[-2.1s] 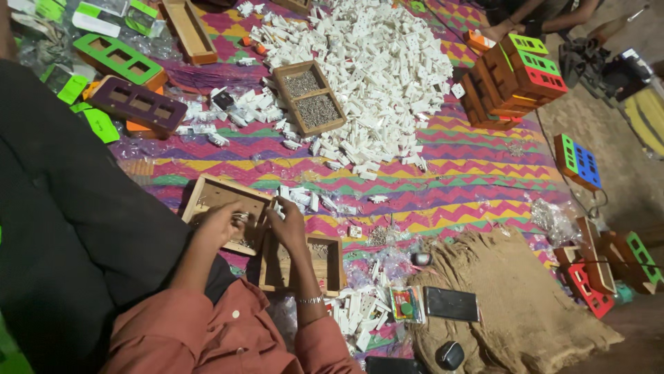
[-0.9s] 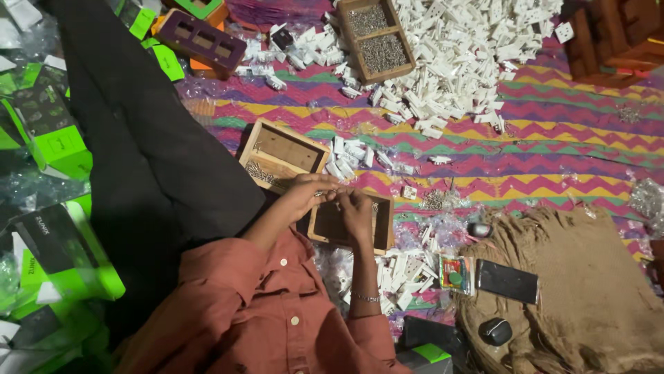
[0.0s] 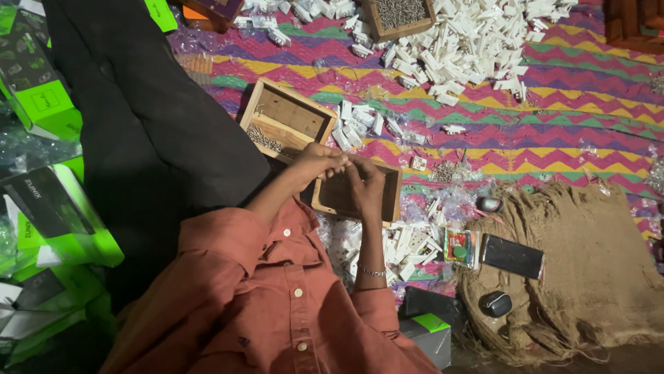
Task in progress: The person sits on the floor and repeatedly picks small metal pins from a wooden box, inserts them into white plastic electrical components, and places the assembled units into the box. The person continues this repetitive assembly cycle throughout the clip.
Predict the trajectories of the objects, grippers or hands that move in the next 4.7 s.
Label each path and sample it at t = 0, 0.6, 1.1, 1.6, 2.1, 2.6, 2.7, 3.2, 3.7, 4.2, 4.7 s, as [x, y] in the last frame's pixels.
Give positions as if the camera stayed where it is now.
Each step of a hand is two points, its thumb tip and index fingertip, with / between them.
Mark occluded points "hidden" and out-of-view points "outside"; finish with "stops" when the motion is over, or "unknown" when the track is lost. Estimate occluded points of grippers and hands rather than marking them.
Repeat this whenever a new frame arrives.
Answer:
handful of small metal pins: [337, 166] [324, 137] [323, 136] [327, 140] [319, 146] [313, 151] [315, 152] [309, 160] [296, 158] [286, 151] [289, 141]
left hand: [345, 160]/[346, 165] [325, 145]/[320, 149] [325, 138]/[317, 142] [326, 145]/[319, 148] [317, 149]/[313, 153] [311, 153]/[307, 157] [313, 155]/[309, 157] [315, 149]/[319, 154] [304, 146]/[305, 156] [296, 140]/[305, 145] [296, 139]/[294, 147]
right hand: [348, 164]/[348, 157] [331, 150]/[330, 143] [341, 141]/[339, 136] [342, 146]/[339, 140] [333, 155]/[329, 149] [324, 162]/[320, 157] [322, 162]/[321, 154] [351, 163]/[358, 160] [295, 155]/[300, 148] [285, 150]/[290, 146] [296, 144]/[299, 138]

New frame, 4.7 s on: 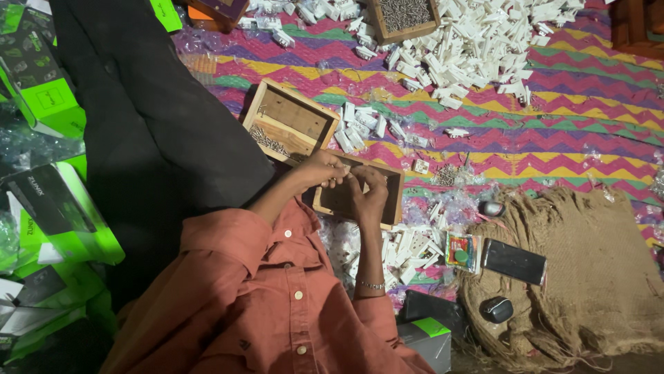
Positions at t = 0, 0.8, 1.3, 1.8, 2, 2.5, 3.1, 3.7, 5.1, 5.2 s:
handful of small metal pins: [340, 171] [325, 166] [320, 168] [317, 163] [312, 156] [317, 136] [320, 123] [326, 117] [336, 115] [338, 117]
left hand: [348, 170]/[344, 177] [331, 166]/[329, 171] [319, 168]/[317, 171] [316, 164]/[314, 170] [315, 156]/[320, 151] [321, 132]/[318, 133] [323, 120]/[320, 122] [332, 113]/[331, 118] [345, 109]/[341, 118] [347, 113]/[343, 120]
right hand: [352, 177]/[355, 171] [331, 174]/[334, 170] [331, 176]/[333, 168] [328, 174]/[325, 168] [318, 172]/[321, 157] [324, 142]/[327, 135] [329, 125]/[330, 122] [349, 118]/[352, 119] [344, 115]/[347, 109] [346, 116]/[350, 113]

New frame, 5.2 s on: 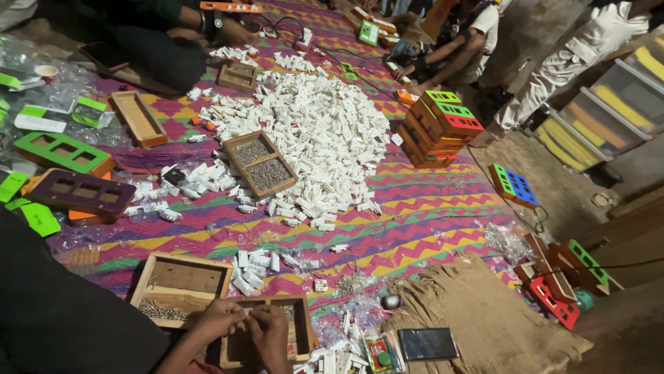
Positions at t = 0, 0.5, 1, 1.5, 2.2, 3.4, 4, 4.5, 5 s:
handful of small metal pins: [241, 318] [244, 313] [248, 304] [254, 300] [259, 312] [269, 313] [265, 310] [267, 305] [270, 302]
left hand: [250, 310]/[248, 318] [247, 312]/[246, 316] [249, 304]/[248, 309] [255, 299]/[253, 299] [264, 303]/[270, 304] [272, 309]/[271, 315] [266, 309]/[265, 311] [266, 304]/[264, 305] [271, 301]/[269, 302]
right hand: [249, 318]/[253, 312] [262, 314]/[258, 313] [259, 306]/[258, 308] [262, 305]/[264, 301] [290, 303]/[297, 297] [275, 319]/[281, 315] [279, 310]/[280, 306] [275, 315]/[273, 308] [283, 307]/[280, 299]

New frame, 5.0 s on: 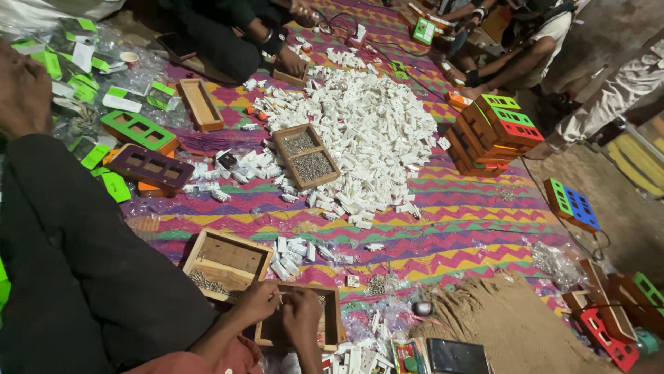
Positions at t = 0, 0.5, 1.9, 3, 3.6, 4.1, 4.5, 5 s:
handful of small metal pins: [278, 298] [278, 300] [285, 309] [289, 335] [291, 336] [283, 335] [278, 332] [277, 333]
left hand: [278, 296]/[277, 297] [279, 296]/[278, 298] [293, 304]/[301, 300] [300, 339]/[298, 341] [296, 334]/[290, 342] [289, 334]/[288, 336] [283, 335]/[282, 337] [277, 332]/[275, 335]
right hand: [289, 306]/[287, 296] [290, 305]/[290, 300] [292, 315]/[288, 313] [302, 346]/[307, 340] [301, 347]/[301, 340] [288, 343]/[293, 337] [287, 350]/[291, 335] [288, 343]/[288, 338]

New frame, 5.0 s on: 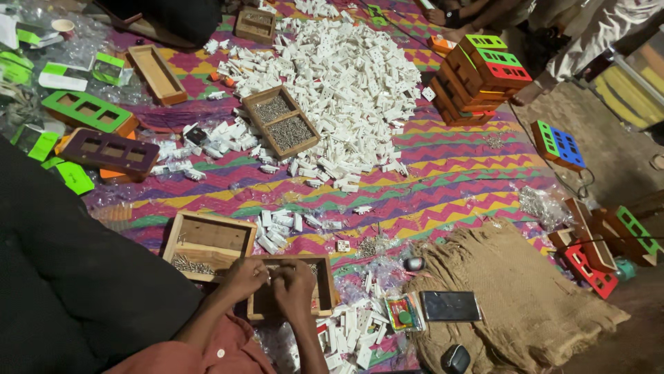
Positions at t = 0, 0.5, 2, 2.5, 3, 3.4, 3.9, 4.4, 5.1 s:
handful of small metal pins: [266, 274] [264, 273] [250, 281] [253, 280] [253, 274] [251, 274] [254, 275] [259, 269] [260, 269]
left hand: [265, 273]/[264, 276] [267, 273]/[264, 275] [260, 266]/[269, 263] [259, 261]/[269, 264] [259, 267]/[272, 259] [258, 264]/[269, 258] [264, 263]/[267, 267] [264, 270]/[264, 272] [261, 272]/[262, 271]
right hand: [276, 280]/[275, 276] [272, 280]/[275, 276] [261, 280]/[263, 273] [264, 271]/[271, 274] [263, 263]/[266, 265] [261, 266]/[265, 269] [270, 260]/[274, 265] stops

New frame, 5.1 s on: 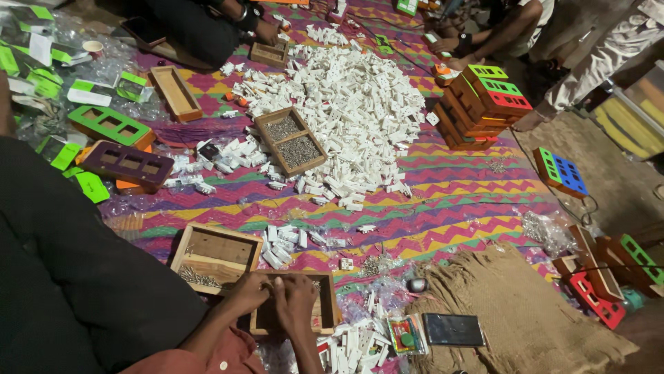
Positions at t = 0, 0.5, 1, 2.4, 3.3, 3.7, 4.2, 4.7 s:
handful of small metal pins: [267, 288] [269, 288] [272, 296] [279, 299] [279, 298] [277, 299] stops
left hand: [268, 291]/[269, 290] [267, 290]/[268, 296] [277, 291]/[277, 297] [285, 300]/[282, 303] [286, 291]/[284, 300] [285, 297]/[283, 304] [279, 293]/[274, 296] [271, 298]/[272, 299]
right hand: [277, 281]/[280, 284] [278, 285]/[278, 290] [291, 291]/[293, 290] [284, 309]/[289, 305] [286, 300]/[288, 297] [285, 308]/[287, 299] [285, 306]/[286, 296] [282, 304]/[282, 297]

